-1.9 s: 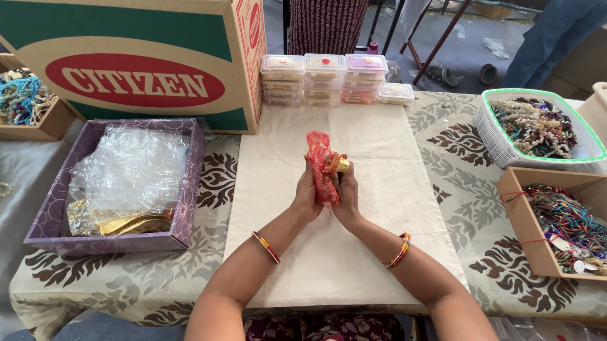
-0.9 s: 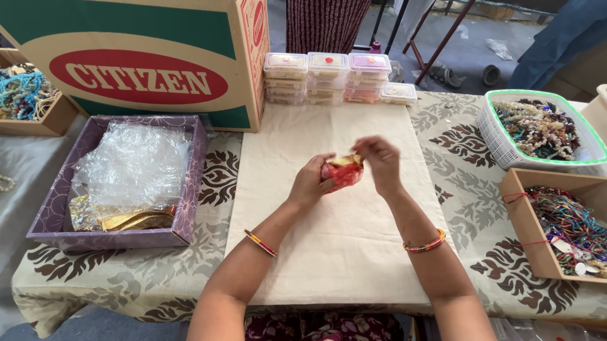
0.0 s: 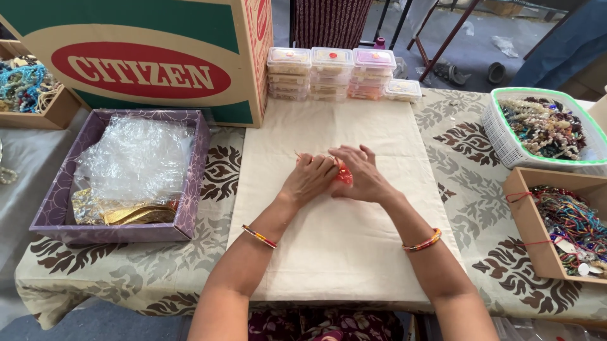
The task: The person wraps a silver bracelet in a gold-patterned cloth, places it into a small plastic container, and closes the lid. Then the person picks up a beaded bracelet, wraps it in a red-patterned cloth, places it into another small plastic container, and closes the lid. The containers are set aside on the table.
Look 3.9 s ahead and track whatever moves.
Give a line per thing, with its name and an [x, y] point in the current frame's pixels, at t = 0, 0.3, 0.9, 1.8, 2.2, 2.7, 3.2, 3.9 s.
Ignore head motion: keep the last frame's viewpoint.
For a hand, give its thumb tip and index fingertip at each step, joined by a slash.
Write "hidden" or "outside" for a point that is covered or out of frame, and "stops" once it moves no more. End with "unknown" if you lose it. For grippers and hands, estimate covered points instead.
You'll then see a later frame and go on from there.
left hand: [328, 174]/[333, 161] [329, 186]/[332, 170] [315, 172]/[322, 164] [323, 175]/[325, 172] [333, 175]/[324, 170] [333, 174]/[328, 155] [332, 172]/[330, 149] [331, 168]/[331, 165]
right hand: [336, 190]/[333, 153] [347, 181]/[342, 175] [332, 194]/[336, 193] [337, 170]/[330, 165] [334, 165]/[338, 157] [334, 172]/[338, 163] [336, 177]/[338, 165] [338, 170]/[340, 153]

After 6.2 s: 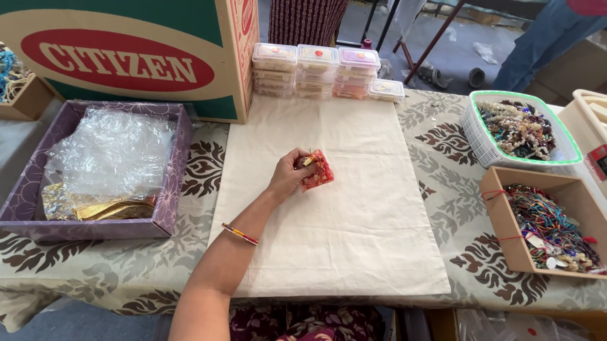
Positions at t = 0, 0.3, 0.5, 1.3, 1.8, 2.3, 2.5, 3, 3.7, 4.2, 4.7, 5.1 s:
red and gold patterned cloth pouch: [316, 170] [315, 170] [308, 162] [293, 149] [309, 171] [314, 184] [315, 184] [317, 180] [319, 176] [330, 155] [320, 167] [323, 169]
small clear plastic container with red sticker: hidden hidden [499, 305] [326, 158] [320, 158] [323, 150] [324, 154] [325, 159] [333, 160] [328, 170] [330, 163] [330, 165]
left hand: [318, 163]/[313, 160] [317, 164]/[313, 161] [309, 157]/[305, 154] [283, 140]/[283, 143] [307, 163]/[307, 156] [318, 182]/[319, 172] [319, 182]/[319, 167] [320, 172]/[318, 169] [308, 153]/[310, 151] [311, 176]/[317, 147] [321, 176]/[319, 156] [318, 180]/[316, 160]

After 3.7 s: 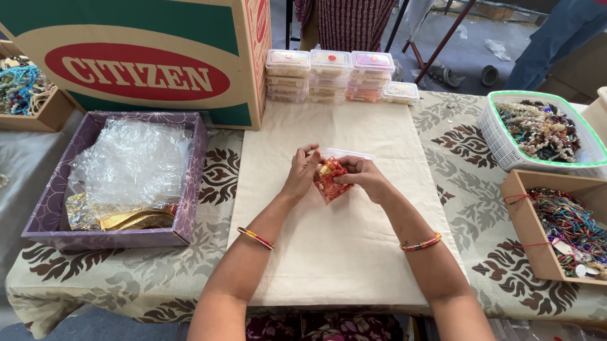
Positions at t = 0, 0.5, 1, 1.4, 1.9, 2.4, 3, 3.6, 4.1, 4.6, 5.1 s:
red and gold patterned cloth pouch: [332, 180] [344, 158] [333, 170] [337, 172] [336, 173] [340, 173] [337, 172] [338, 175] [338, 177] [335, 175] hidden
small clear plastic container with red sticker: [347, 163] [342, 173] [344, 167] [344, 168] [343, 169] [345, 171] [343, 169] [343, 169] [341, 174] [336, 171] [367, 150]
left hand: [321, 156]/[323, 154] [324, 179]/[330, 150] [334, 179]/[333, 159] [331, 183]/[329, 163] [325, 172]/[323, 162] [325, 171]/[325, 165] [327, 174]/[325, 167] [332, 190]/[329, 173] [331, 186]/[332, 158] [327, 180]/[330, 171] [336, 185]/[330, 156]
right hand: [338, 177]/[334, 163] [353, 164]/[355, 152] [338, 179]/[336, 174] [343, 185]/[340, 174] [347, 183]/[345, 175] [355, 180]/[348, 172] [351, 187]/[346, 181] [347, 190]/[342, 176] [350, 187]/[357, 158] [349, 185]/[348, 168] [383, 160]/[383, 146]

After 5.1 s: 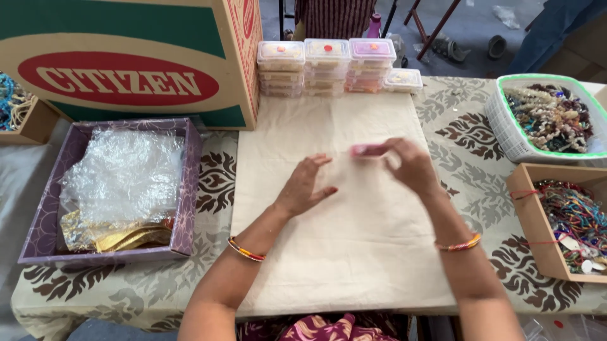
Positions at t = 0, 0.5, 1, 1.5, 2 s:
small clear plastic container with red sticker: [369, 151] [424, 75] [411, 72] [418, 66] [418, 66]
left hand: [337, 189]/[330, 159] [342, 200]/[337, 172] [344, 201]/[338, 173] [343, 198]/[336, 176] [217, 224]/[209, 198]
right hand: [385, 158]/[385, 144] [432, 90]/[441, 77] [404, 91]/[425, 74] [344, 145]/[352, 126] [542, 144]/[569, 132]

